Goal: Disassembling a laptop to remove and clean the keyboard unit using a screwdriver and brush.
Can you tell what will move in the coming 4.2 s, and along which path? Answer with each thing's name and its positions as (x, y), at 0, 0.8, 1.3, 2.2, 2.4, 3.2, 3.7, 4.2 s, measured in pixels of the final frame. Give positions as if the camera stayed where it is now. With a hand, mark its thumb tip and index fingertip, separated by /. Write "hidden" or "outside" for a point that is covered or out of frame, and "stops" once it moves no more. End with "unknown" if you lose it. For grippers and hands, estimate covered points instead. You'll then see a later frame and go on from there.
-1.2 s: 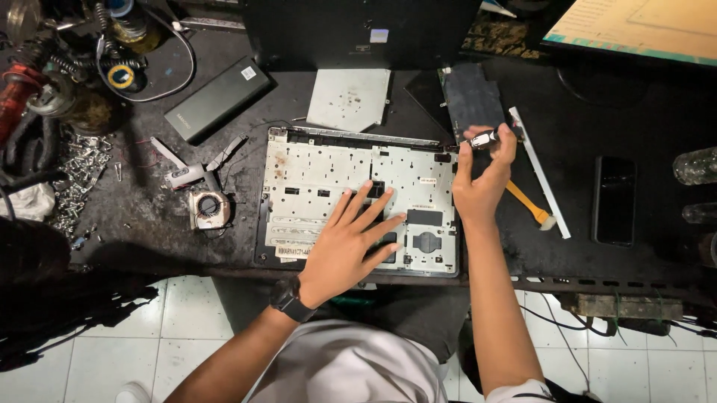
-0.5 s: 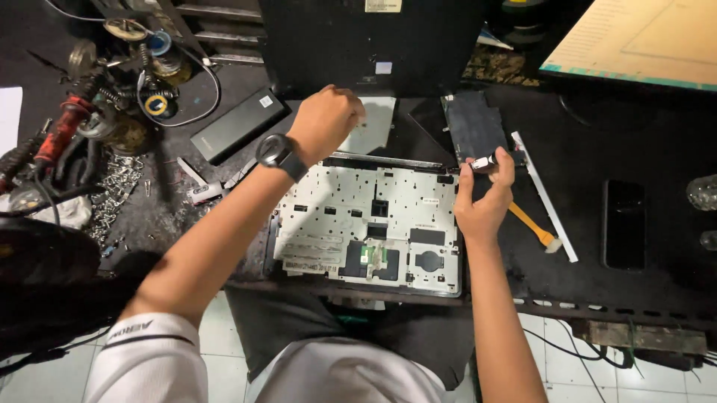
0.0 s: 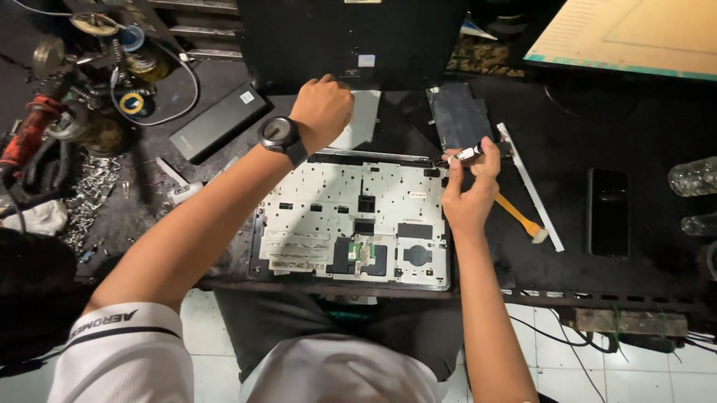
black and white screwdriver: (469, 153) (465, 151) (477, 165) (417, 260) (407, 270) (284, 118) (275, 124) (263, 129)
left hand: (343, 111)/(338, 113) (375, 135)/(371, 129) (351, 219)/(362, 210) (352, 238)/(369, 236) (351, 237)/(367, 234) (329, 236)/(314, 199) (324, 230)/(314, 196) (319, 230)/(312, 196)
right hand: (457, 160)/(487, 139) (451, 159)/(482, 137) (457, 168)/(521, 152) (387, 249)/(486, 276) (371, 250)/(473, 297) (277, 132)/(300, 88) (266, 138)/(281, 100) (265, 143)/(259, 108)

